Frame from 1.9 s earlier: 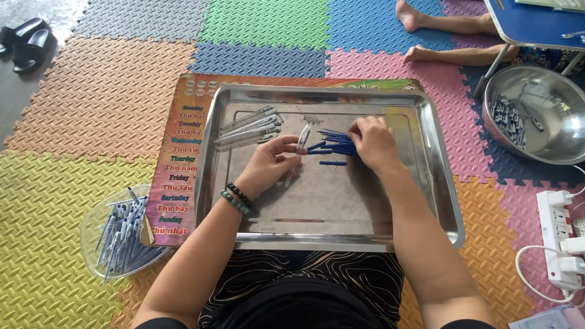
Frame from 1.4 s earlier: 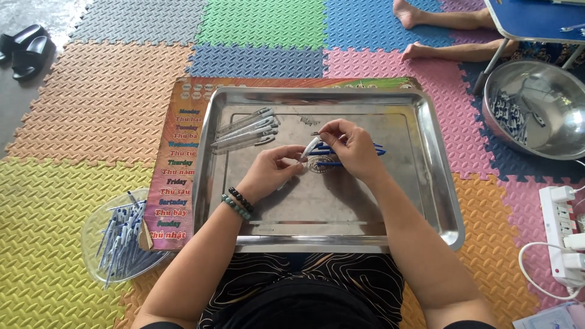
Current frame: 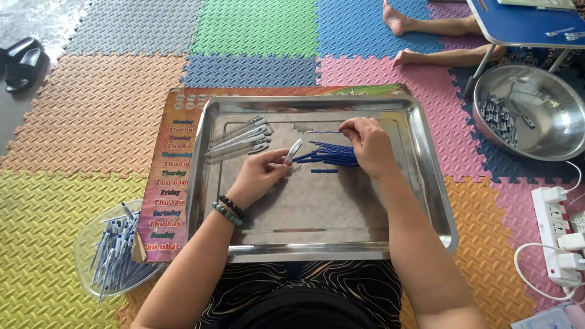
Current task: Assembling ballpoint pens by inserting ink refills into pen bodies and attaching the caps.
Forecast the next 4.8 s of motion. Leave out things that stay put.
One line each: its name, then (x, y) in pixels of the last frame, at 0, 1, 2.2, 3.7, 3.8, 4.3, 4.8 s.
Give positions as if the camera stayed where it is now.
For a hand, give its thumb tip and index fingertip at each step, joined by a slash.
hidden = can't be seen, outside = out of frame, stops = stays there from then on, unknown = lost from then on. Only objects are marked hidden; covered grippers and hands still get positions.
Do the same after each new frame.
clear pen barrel with white clip: (287, 160) (291, 162) (287, 163) (296, 183) stops
thin blue ink refill: (326, 132) (319, 146) hidden hidden hidden hidden hidden
short blue plastic pen tube: (324, 171) (324, 171) hidden (315, 149) (314, 149) hidden hidden
left hand: (287, 169)/(289, 150) (287, 172)/(294, 155) (286, 171)/(291, 155) (297, 186)/(305, 167) stops
right hand: (340, 130)/(341, 131) (326, 136)/(330, 133) (327, 157)/(326, 153) (315, 141)/(318, 135) (314, 142)/(317, 135) (312, 146)/(312, 146) (310, 148)/(312, 153)

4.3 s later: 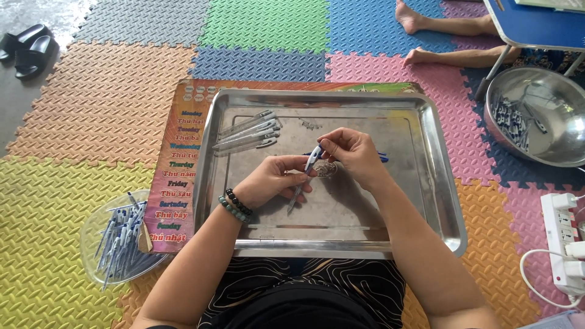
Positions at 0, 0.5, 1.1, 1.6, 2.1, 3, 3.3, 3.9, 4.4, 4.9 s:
clear pen barrel with white clip: (304, 177) (304, 179) (295, 170) (125, 191) hidden hidden hidden hidden hidden hidden
left hand: (305, 178)/(313, 161) (306, 180)/(313, 165) (295, 173)/(301, 154) (129, 200)/(125, 192) (238, 141)/(247, 134) (315, 167)/(318, 148) (316, 172)/(318, 151) (309, 170)/(309, 136) (311, 171)/(313, 150) (309, 171)/(312, 152)
right hand: (322, 142)/(321, 142) (320, 144)/(321, 149) (329, 136)/(327, 135) (269, 235)/(272, 230) (314, 161)/(308, 152) (342, 128)/(347, 123) (325, 137)/(331, 135) (356, 141)/(357, 136) (353, 126)/(355, 126) (351, 129)/(353, 128)

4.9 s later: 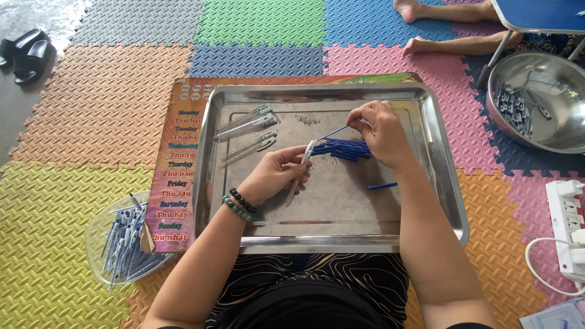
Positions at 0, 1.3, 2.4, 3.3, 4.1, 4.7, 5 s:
clear pen barrel with white clip: (300, 173) (303, 168) (308, 172) (301, 158) stops
short blue plastic pen tube: (382, 186) (378, 195) (333, 125) (324, 134) (319, 138) hidden hidden
left hand: (305, 167)/(308, 148) (302, 163)/(301, 126) (311, 169)/(314, 143) (303, 160)/(309, 145) (300, 157)/(306, 145) stops
right hand: (347, 123)/(348, 122) (389, 203)/(381, 188) (332, 122)/(330, 113) (332, 122)/(336, 119) (327, 130)/(327, 129) (321, 134)/(321, 138) (322, 135)/(321, 142)

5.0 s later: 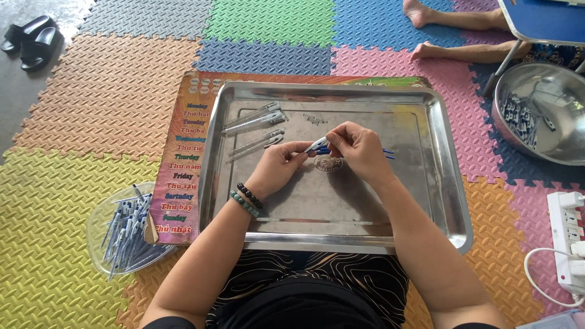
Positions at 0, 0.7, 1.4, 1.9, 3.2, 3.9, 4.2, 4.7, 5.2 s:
clear pen barrel with white clip: (303, 154) (305, 156) (293, 147) (137, 184) hidden hidden hidden hidden hidden
clear pen barrel with white clip: (257, 143) (257, 143) (257, 143) (257, 143) (317, 168) (311, 164) (297, 155) (298, 161) (298, 162)
left hand: (305, 156)/(314, 144) (305, 158)/(316, 147) (294, 151)/(301, 131) (136, 197)/(136, 183) (318, 170)/(319, 144) (319, 161)/(318, 141) (302, 148)/(299, 130) (303, 157)/(302, 140) (302, 158)/(305, 142)
right hand: (330, 134)/(329, 141) (329, 129)/(331, 146) (331, 126)/(335, 138) (297, 166)/(283, 160) (340, 122)/(342, 122) (328, 134)/(329, 136) (351, 126)/(353, 124) (360, 146)/(361, 146) (347, 127)/(351, 125)

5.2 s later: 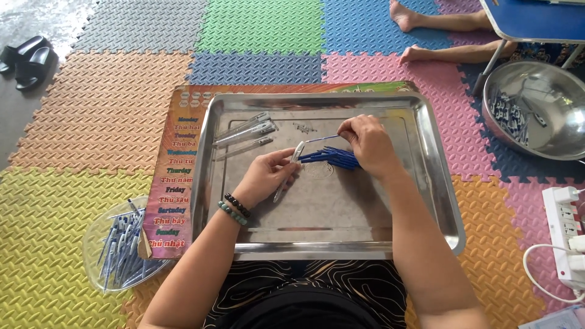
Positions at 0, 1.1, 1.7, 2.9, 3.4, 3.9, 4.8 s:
clear pen barrel with white clip: (289, 171) (290, 165) (289, 160) (304, 177) (298, 167) stops
left hand: (295, 166)/(296, 150) (292, 162)/(293, 139) (291, 158)/(287, 132) (307, 177)/(314, 155) (299, 168)/(307, 155) (294, 166)/(304, 151) (295, 167)/(304, 155)
right hand: (338, 133)/(341, 132) (322, 138)/(320, 133) (320, 150)/(321, 148) (327, 130)/(335, 125) (329, 131)/(326, 125) (327, 140)/(327, 138) (318, 144)/(321, 153)

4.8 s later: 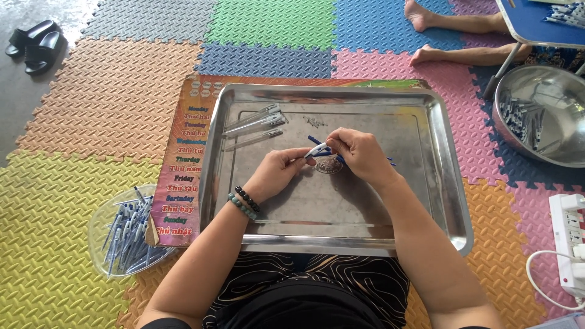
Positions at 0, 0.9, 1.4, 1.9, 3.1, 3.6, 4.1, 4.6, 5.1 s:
clear pen barrel with white clip: (304, 158) (306, 159) (307, 158) (307, 158) (307, 168) (309, 168) (311, 169) (311, 169) (185, 145)
left hand: (302, 162)/(312, 150) (303, 162)/(313, 150) (304, 164)/(314, 152) (305, 162)/(314, 150) (309, 170)/(319, 151) (312, 171)/(320, 153) (312, 173)/(322, 155) (311, 175)/(321, 157) (191, 148)/(194, 124)
right hand: (327, 140)/(330, 149) (328, 135)/(331, 149) (329, 134)/(333, 153) (331, 133)/(338, 157) (332, 131)/(335, 140) (334, 129)/(337, 146) (333, 127)/(345, 151) (333, 127)/(344, 155) (340, 126)/(342, 124)

